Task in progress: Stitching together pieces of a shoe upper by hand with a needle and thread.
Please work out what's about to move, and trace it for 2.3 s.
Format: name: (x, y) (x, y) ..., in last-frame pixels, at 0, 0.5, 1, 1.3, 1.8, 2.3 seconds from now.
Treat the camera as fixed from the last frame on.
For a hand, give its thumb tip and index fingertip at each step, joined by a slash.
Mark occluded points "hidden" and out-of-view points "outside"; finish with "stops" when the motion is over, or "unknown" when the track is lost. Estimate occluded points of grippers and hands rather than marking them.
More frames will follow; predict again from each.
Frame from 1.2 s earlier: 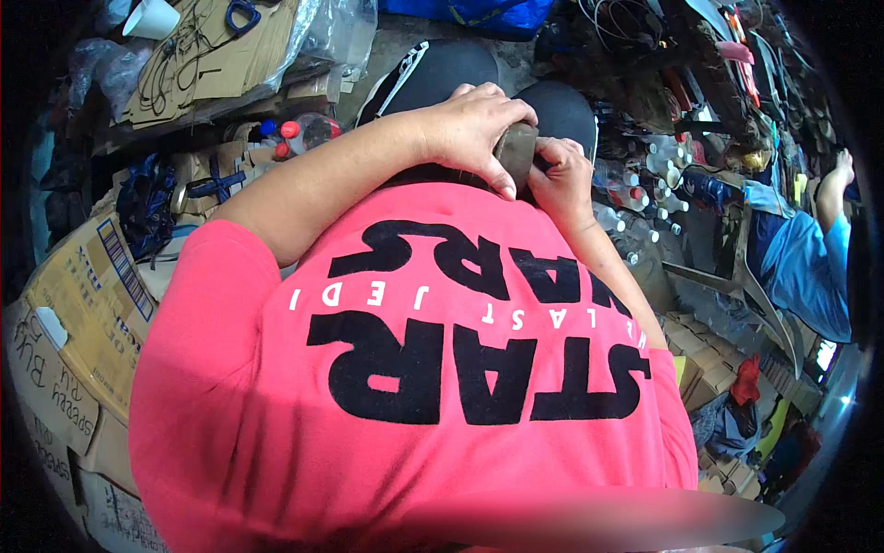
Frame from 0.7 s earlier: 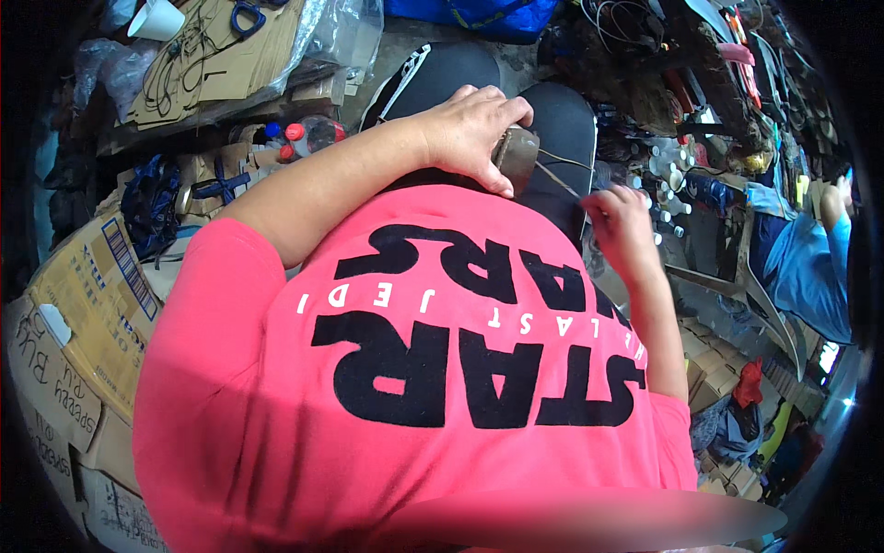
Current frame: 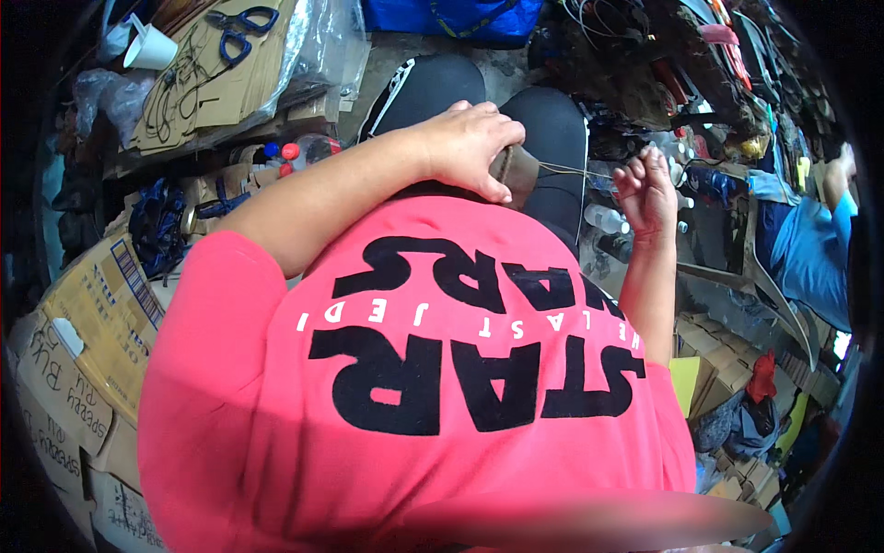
blue-handled scissors: (236, 29) (236, 29) (236, 29) (236, 29) (240, 25) outside
brown leather shoe: (515, 171) (507, 187) (501, 189) (502, 186) (503, 162) (503, 162)
stitching awl needle: (633, 170) (703, 111) (730, 45) (743, 49) hidden hidden
left hand: (503, 196)/(513, 145) (552, 173)/(533, 169) (552, 171)/(532, 167) (558, 156)/(549, 143) (262, 38)/(253, 33) (254, 15)/(235, 24)
right hand: (656, 151)/(647, 157) (715, 106)/(712, 103) (727, 45)/(739, 57) (740, 47)/(743, 53) (600, 122)/(598, 124) (569, 81)/(558, 79)

